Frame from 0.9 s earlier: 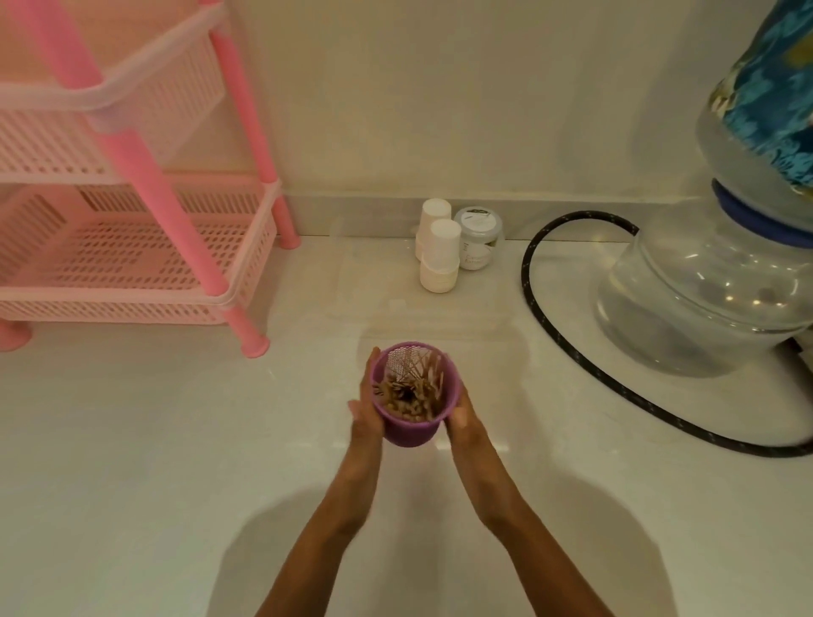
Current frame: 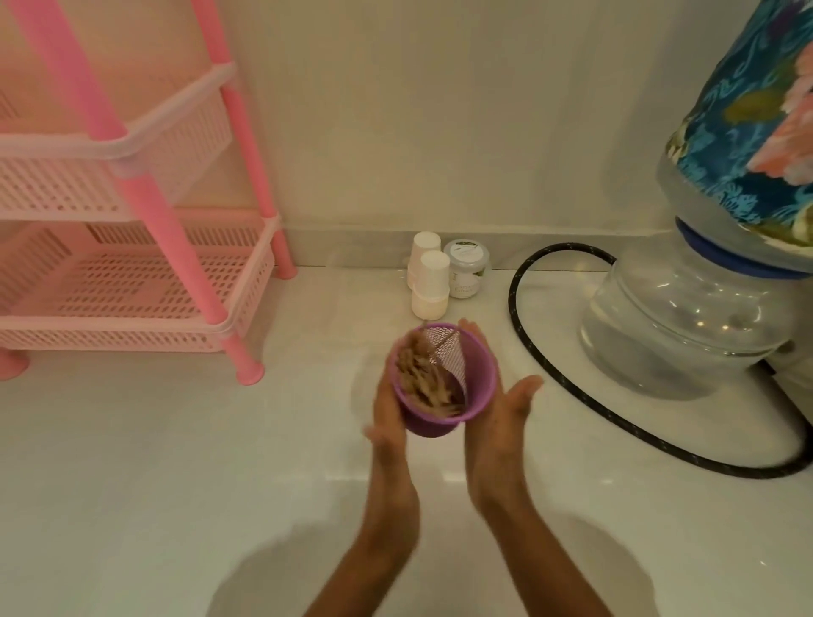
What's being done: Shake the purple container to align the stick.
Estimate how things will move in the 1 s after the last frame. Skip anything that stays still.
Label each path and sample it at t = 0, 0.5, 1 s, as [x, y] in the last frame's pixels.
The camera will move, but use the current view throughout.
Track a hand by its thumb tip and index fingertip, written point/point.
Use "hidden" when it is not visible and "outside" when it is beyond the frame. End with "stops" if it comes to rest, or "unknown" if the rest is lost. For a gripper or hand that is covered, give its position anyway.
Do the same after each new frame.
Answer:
purple mesh container of wooden sticks: [441, 378] [460, 386] [452, 409]
left hand: [389, 418]/[400, 338] [370, 411]/[394, 352] [401, 375]/[413, 364]
right hand: [508, 378]/[457, 330] [547, 366]/[461, 313] [556, 388]/[468, 319]

